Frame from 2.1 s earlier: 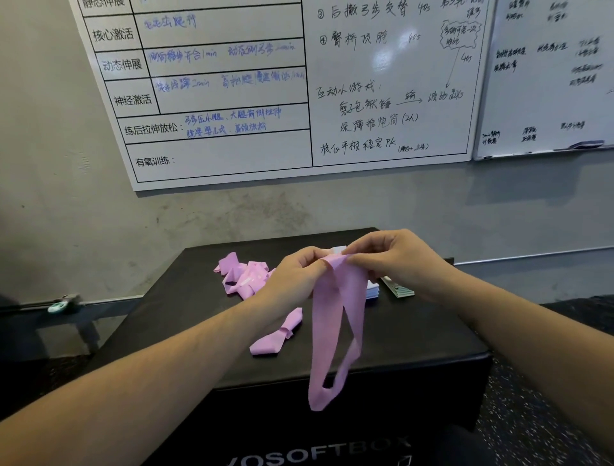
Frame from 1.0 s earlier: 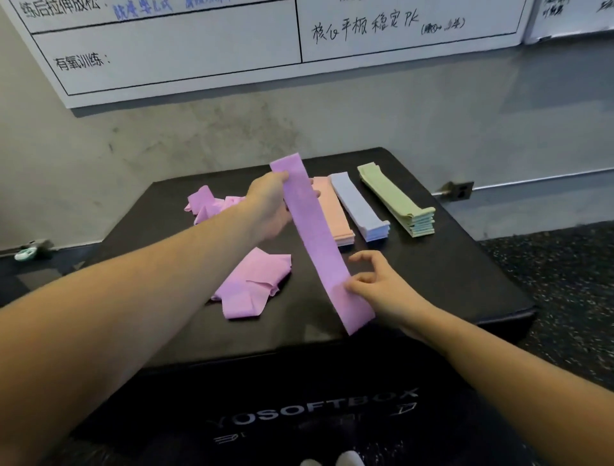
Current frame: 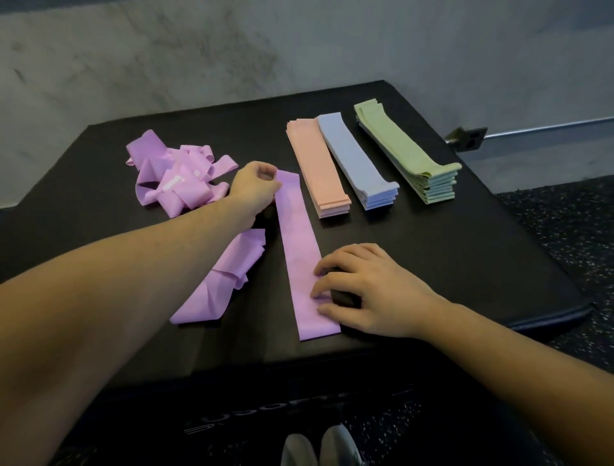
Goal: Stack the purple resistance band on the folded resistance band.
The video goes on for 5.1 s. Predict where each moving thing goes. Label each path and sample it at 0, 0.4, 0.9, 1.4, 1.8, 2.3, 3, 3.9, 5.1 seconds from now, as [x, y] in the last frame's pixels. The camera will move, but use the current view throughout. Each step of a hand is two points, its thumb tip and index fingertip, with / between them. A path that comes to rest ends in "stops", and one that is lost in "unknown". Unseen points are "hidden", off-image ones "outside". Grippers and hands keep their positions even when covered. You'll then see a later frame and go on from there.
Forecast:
purple resistance band: [302, 255] [264, 336] stops
purple resistance band: [240, 254] [240, 254] [240, 254] [215, 247] [231, 226] [253, 267] [237, 324] [240, 327] [269, 347]
left hand: [277, 181]/[274, 170] [250, 210]/[257, 206] [204, 310]/[197, 280] [193, 306]/[186, 300] [203, 309]/[193, 302] [224, 296]/[209, 229] [107, 180]/[118, 206] [167, 338]/[191, 279] [134, 262]/[159, 203]
right hand: [319, 306]/[309, 294] [328, 292]/[312, 279] [243, 268]/[245, 256] [236, 256]/[234, 257] [251, 212]/[234, 221] [196, 218]/[192, 238] [224, 204]/[223, 159] [235, 142]/[251, 160] [180, 324]/[218, 310]

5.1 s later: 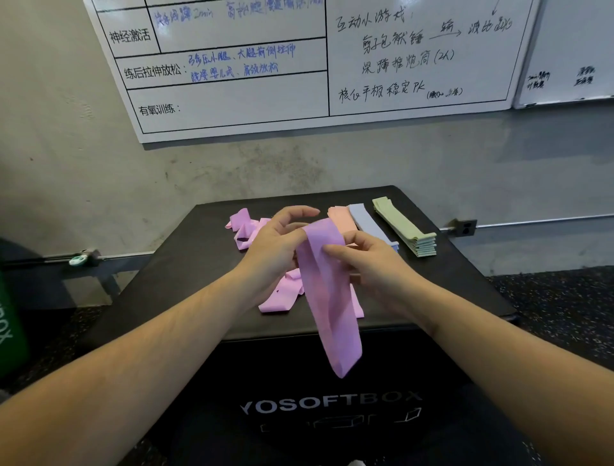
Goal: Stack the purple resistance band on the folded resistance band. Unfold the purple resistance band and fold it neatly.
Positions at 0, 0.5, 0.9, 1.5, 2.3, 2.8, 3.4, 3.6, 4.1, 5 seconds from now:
purple resistance band: [331, 293] [346, 293] [352, 292] [349, 264] [346, 257] [345, 254] [339, 263] [342, 266] [343, 276] [336, 282]
left hand: [306, 235]/[320, 218] [318, 249]/[335, 237] [333, 232]/[340, 236] [326, 195]/[329, 205] [317, 201]/[311, 209] [318, 207]/[315, 212] [324, 217]/[323, 224] [327, 220]/[325, 227] [329, 235]/[327, 237] [276, 274]/[276, 267]
right hand: [322, 247]/[328, 249] [334, 239]/[343, 239] [340, 251]/[350, 242] [343, 302]/[346, 283] [365, 294]/[357, 293] [363, 303]/[361, 298] [349, 310]/[347, 306] [350, 314]/[348, 310] [348, 319]/[346, 314] [323, 282]/[313, 273]

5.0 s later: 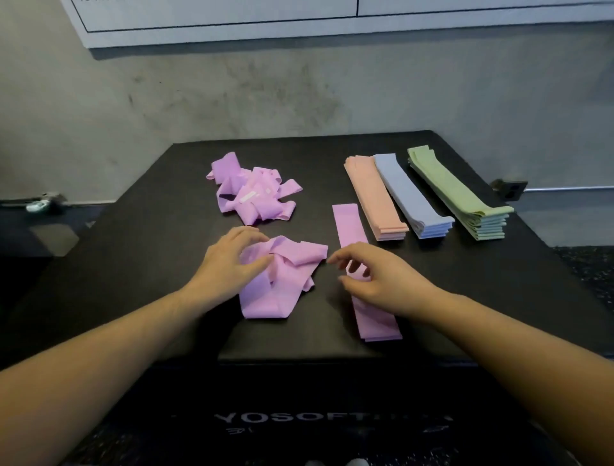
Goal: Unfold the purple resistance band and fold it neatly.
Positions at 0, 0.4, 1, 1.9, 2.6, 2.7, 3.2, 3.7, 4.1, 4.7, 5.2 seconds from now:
purple resistance band: [278, 281] [277, 276] [277, 254] [242, 244] [323, 396] [333, 404] [611, 437] outside hidden hidden hidden
left hand: [270, 256]/[270, 245] [255, 278]/[254, 264] [245, 264]/[241, 248] [199, 106]/[194, 125] [232, 166]/[222, 174] [262, 178]/[247, 187] [457, 376]/[431, 289] [529, 216]/[543, 207] [542, 251]/outside [524, 233]/outside [549, 299]/outside
right hand: [340, 277]/[326, 262] [304, 263]/[302, 236] [307, 201]/[292, 200] [264, 224]/[275, 206] [426, 214]/[412, 215] [456, 200]/[443, 206] [574, 167]/[570, 180] [600, 211]/[587, 221] [564, 256]/[543, 238] outside outside

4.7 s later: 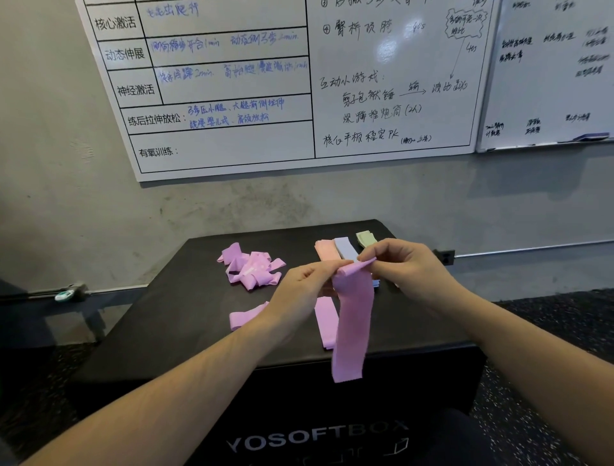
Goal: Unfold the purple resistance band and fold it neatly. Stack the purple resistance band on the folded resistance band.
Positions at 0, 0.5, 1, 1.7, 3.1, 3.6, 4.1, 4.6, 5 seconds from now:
purple resistance band: [353, 319] [361, 335] [347, 331] [359, 316] [335, 278] [330, 291] [325, 319] stops
purple resistance band: [248, 316] [248, 316] [248, 316] [248, 316] [248, 316] [248, 316] [248, 316] [248, 316] [265, 317]
left hand: [333, 261]/[355, 261] [345, 278]/[358, 273] [343, 268]/[353, 265] [344, 260]/[349, 264] [308, 244]/[310, 245] [311, 263]/[312, 264] [308, 264]/[306, 261] [274, 308]/[271, 299] [259, 326]/[257, 320]
right hand: [365, 264]/[360, 263] [374, 284]/[369, 284] [362, 271]/[357, 268] [354, 273]/[351, 271] [346, 334]/[342, 331] [335, 345]/[332, 344] [339, 325]/[334, 323] [299, 316]/[295, 298] [276, 323]/[271, 306]

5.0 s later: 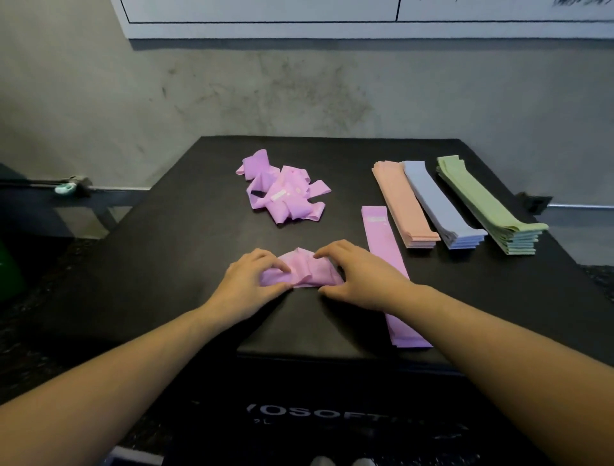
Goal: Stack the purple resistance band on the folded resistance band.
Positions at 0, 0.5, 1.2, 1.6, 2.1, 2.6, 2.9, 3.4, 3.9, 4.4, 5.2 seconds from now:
purple resistance band: [301, 269] [312, 266] [351, 285] [437, 332] [365, 390] [422, 386] [410, 424] outside outside outside [490, 310]
left hand: [294, 286]/[290, 275] [289, 286]/[290, 263] [358, 244]/[360, 239] [364, 243]/[378, 247] [385, 276]/[410, 251] [459, 262]/[496, 268] [500, 309]/[524, 279] [438, 298]/[491, 301] [527, 297]/outside [526, 291]/[543, 291] [495, 144]/[506, 145]
right hand: [319, 288]/[313, 258] [344, 229]/[339, 230] [393, 202]/[365, 194] [445, 175]/[415, 184] [493, 303]/[450, 303] [517, 328]/[438, 327] [523, 288]/[528, 309] [575, 324]/[551, 313] [575, 305]/[555, 304] outside [472, 335]/[457, 316]

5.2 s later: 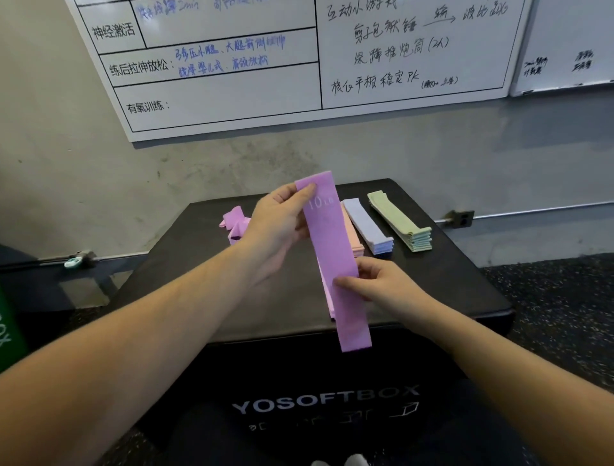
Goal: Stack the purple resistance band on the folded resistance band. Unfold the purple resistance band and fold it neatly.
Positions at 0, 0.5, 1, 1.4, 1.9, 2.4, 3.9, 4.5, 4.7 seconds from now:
purple resistance band: [335, 261] [335, 241] [336, 250] [331, 259] [333, 277] stops
purple resistance band: [259, 234] [259, 234] [259, 234] [259, 234] [259, 234] [259, 234] [264, 264] [272, 245] [274, 245]
left hand: [314, 190]/[320, 190] [296, 182]/[299, 184] [307, 201]/[305, 202] [318, 213]/[316, 213] [321, 233]/[317, 230] [281, 258]/[285, 254] [262, 270]/[256, 260] [241, 276]/[245, 274] [249, 274]/[254, 262]
right hand: [335, 278]/[332, 272] [371, 296]/[371, 289] [367, 310]/[363, 304] [346, 304]/[342, 300] [344, 312]/[340, 312] [332, 282]/[325, 274] [263, 245]/[255, 245] [287, 205]/[275, 212] [285, 209]/[279, 220]

